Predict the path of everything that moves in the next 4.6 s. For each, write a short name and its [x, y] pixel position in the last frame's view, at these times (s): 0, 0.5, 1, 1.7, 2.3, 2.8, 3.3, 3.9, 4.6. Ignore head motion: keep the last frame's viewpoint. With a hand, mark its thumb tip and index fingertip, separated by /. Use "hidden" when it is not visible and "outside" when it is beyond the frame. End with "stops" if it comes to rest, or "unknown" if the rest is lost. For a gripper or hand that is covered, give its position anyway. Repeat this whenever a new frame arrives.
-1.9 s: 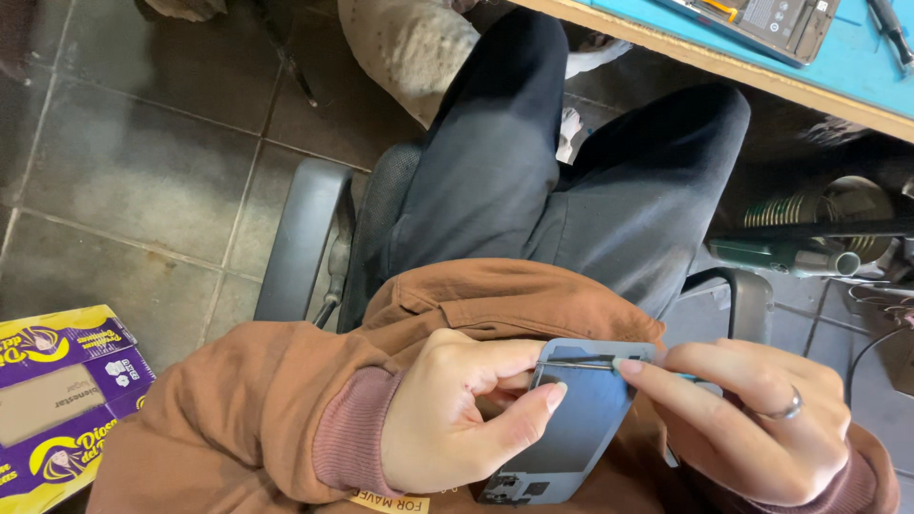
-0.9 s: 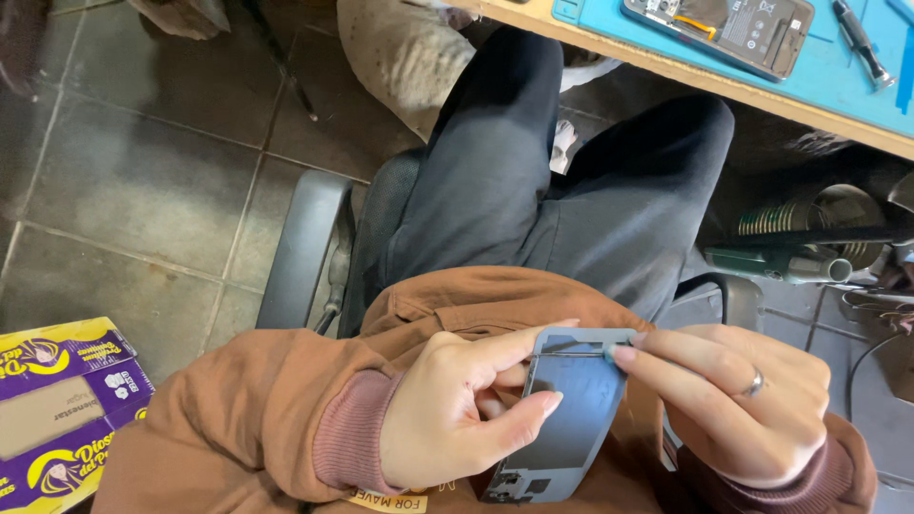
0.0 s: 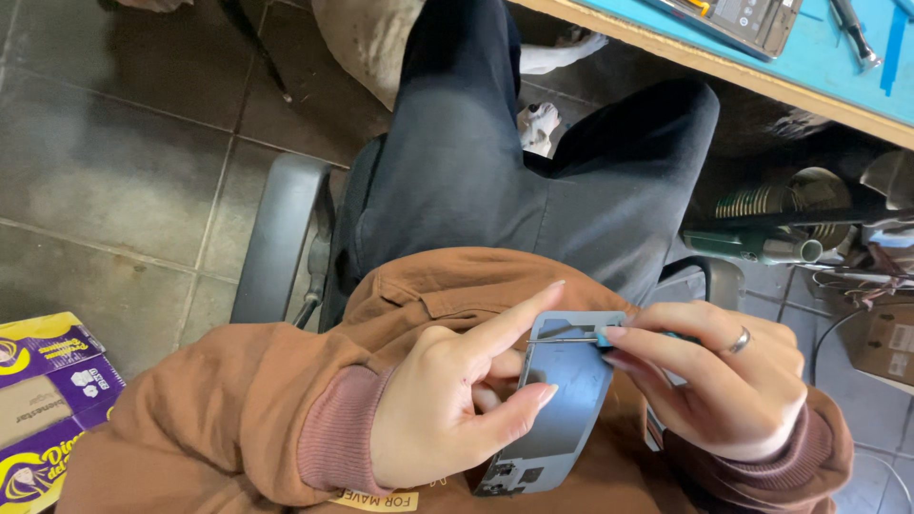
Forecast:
left hand: [544, 389]/[559, 288] [544, 392]/[557, 289] [544, 391]/[570, 304] [540, 393]/[564, 300] stops
right hand: [623, 345]/[613, 331] [640, 328]/[612, 328] [640, 339]/[609, 336] [633, 338]/[600, 327] [619, 350]/[605, 333] [615, 342]/[603, 330] [591, 354]/[606, 335] [596, 360]/[608, 343] [603, 358]/[598, 338]

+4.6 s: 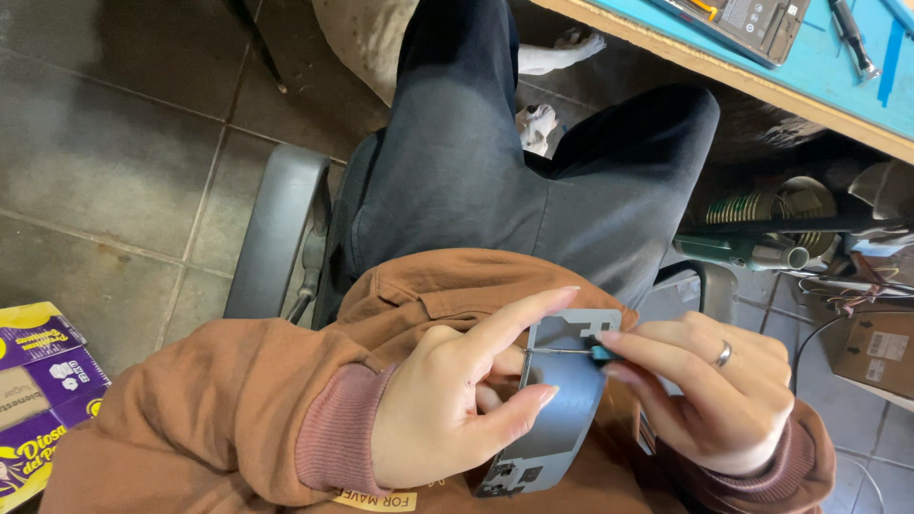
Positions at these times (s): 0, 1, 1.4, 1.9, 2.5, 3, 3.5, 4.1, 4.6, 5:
right hand: [611, 358]/[607, 338] [628, 344]/[602, 339] [641, 334]/[599, 336] [630, 355]/[605, 338] [623, 355]/[603, 347] [626, 348]/[595, 344] [617, 358]/[605, 342] [630, 354]/[602, 346] [613, 376]/[601, 350] [595, 368]/[608, 357]

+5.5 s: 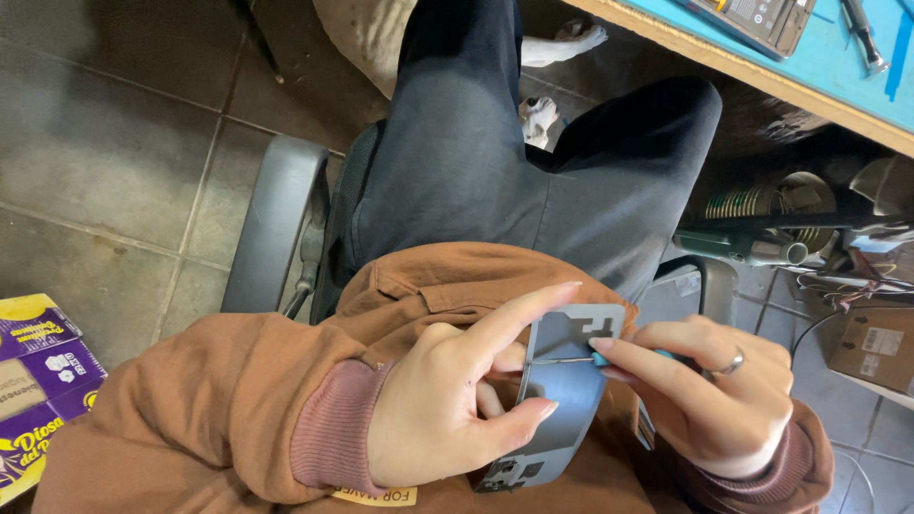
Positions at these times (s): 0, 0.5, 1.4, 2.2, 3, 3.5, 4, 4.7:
grey phone back cover: [551, 395] [552, 396] [545, 389] [535, 384] stops
small screwdriver with blue and black handle: [603, 360] [607, 363] [595, 358] [576, 344] [571, 347] [572, 349] stops
left hand: [540, 405]/[570, 292] [541, 404]/[570, 293] [537, 396]/[566, 283] [525, 381]/[542, 263] [521, 404]/[539, 265] [521, 404]/[539, 265] [522, 403]/[538, 267] [519, 412]/[551, 324]
right hand: [622, 349]/[601, 343] [596, 368]/[610, 343] [620, 341]/[592, 342] [567, 348]/[582, 337] [583, 341]/[569, 333] [575, 348]/[572, 334] [561, 359]/[583, 342] [567, 352]/[574, 345]

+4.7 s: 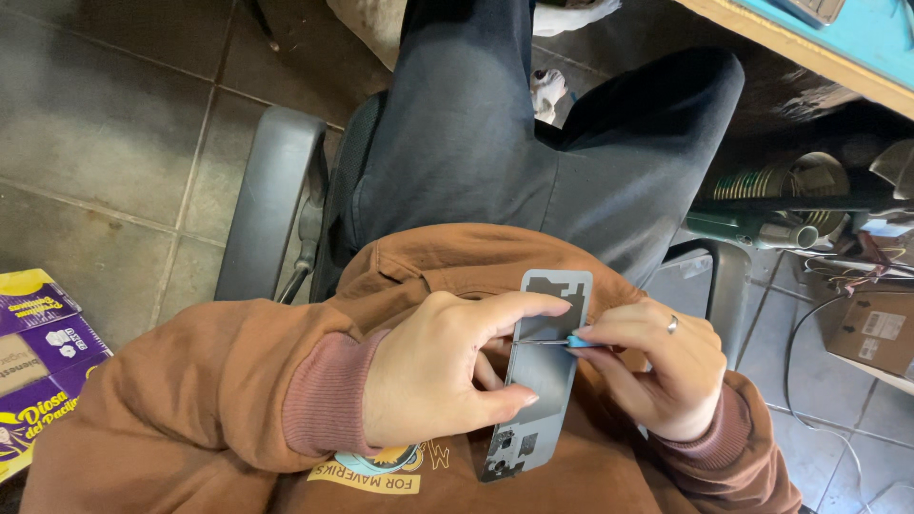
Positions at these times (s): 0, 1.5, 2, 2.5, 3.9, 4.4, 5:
grey phone back cover: [541, 374] [537, 371] [539, 373] [539, 373] [537, 324] [532, 324] [550, 327]
small screwdriver with blue and black handle: [583, 343] [574, 344] [574, 348] [580, 348] [575, 309] [569, 309] [619, 288]
left hand: [527, 402]/[562, 310] [523, 398]/[559, 296] [523, 402]/[560, 300] [523, 403]/[559, 299] [541, 367]/[568, 251] [532, 361]/[564, 244] [532, 359]/[570, 269]
right hand: [577, 339]/[585, 332] [583, 345]/[569, 326] [575, 341]/[577, 335] [564, 353]/[581, 330] [563, 315]/[577, 300] [574, 306]/[575, 298] [627, 282]/[607, 272]

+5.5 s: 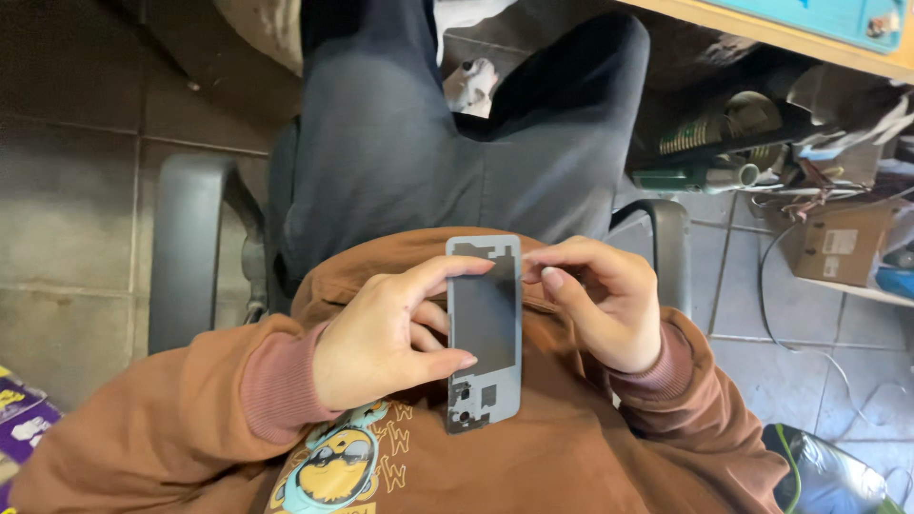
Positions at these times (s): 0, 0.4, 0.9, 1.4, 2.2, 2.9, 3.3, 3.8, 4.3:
grey phone back cover: [484, 331] [485, 332] [485, 332] [485, 331] [486, 332] [490, 342] [492, 360] [488, 366] [488, 367]
small screwdriver with blue and black handle: [553, 273] [564, 273] [578, 274] [594, 256] [772, 146] [642, 244] [522, 335] [509, 342] [508, 341]
left hand: [468, 361]/[487, 270] [469, 361]/[486, 269] [471, 363]/[486, 272] [472, 362]/[487, 271] [474, 353]/[485, 272] [470, 370]/[494, 281] [474, 397]/[502, 296] [467, 397]/[499, 308] [468, 396]/[501, 305]
right hand: [549, 271]/[534, 263] [547, 269]/[535, 269] [546, 261]/[534, 263] [563, 233]/[548, 234] [757, 127]/[757, 140] [634, 224]/[622, 217] [507, 333]/[491, 333] [505, 342]/[490, 339] [507, 344]/[490, 339]

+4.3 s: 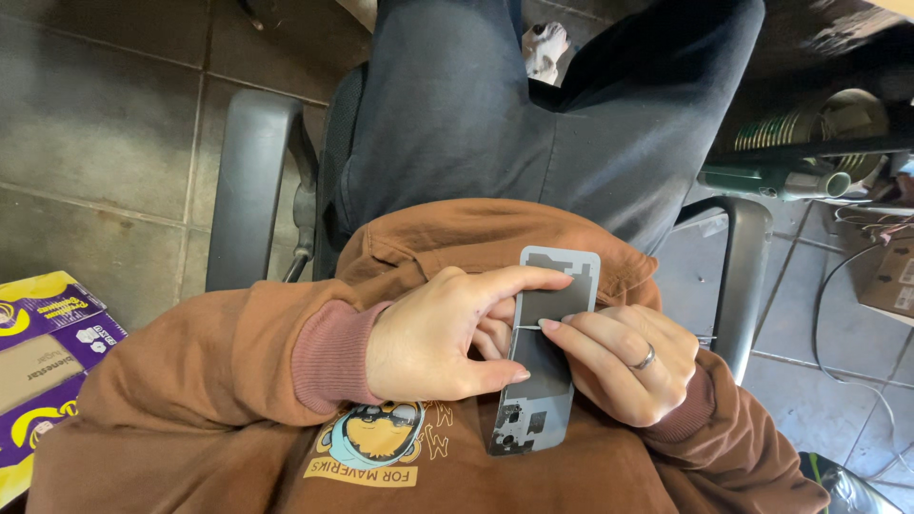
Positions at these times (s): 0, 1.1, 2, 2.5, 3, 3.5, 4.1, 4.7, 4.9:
grey phone back cover: [544, 350] [547, 331] [546, 337] stops
small screwdriver with blue and black handle: [571, 327] [635, 288] [653, 312] stops
left hand: [519, 376]/[568, 288] [516, 340]/[577, 249] [523, 306]/[534, 318] [520, 306]/[534, 321] [516, 309]/[530, 321] [518, 310]/[532, 323] [511, 312]/[524, 323] stops
right hand: [570, 330]/[552, 321] [578, 297]/[653, 208] [578, 284]/[578, 262] [570, 284]/[570, 264] [578, 286]/[575, 265] [581, 287]/[576, 264] [578, 289]/[573, 266] stops

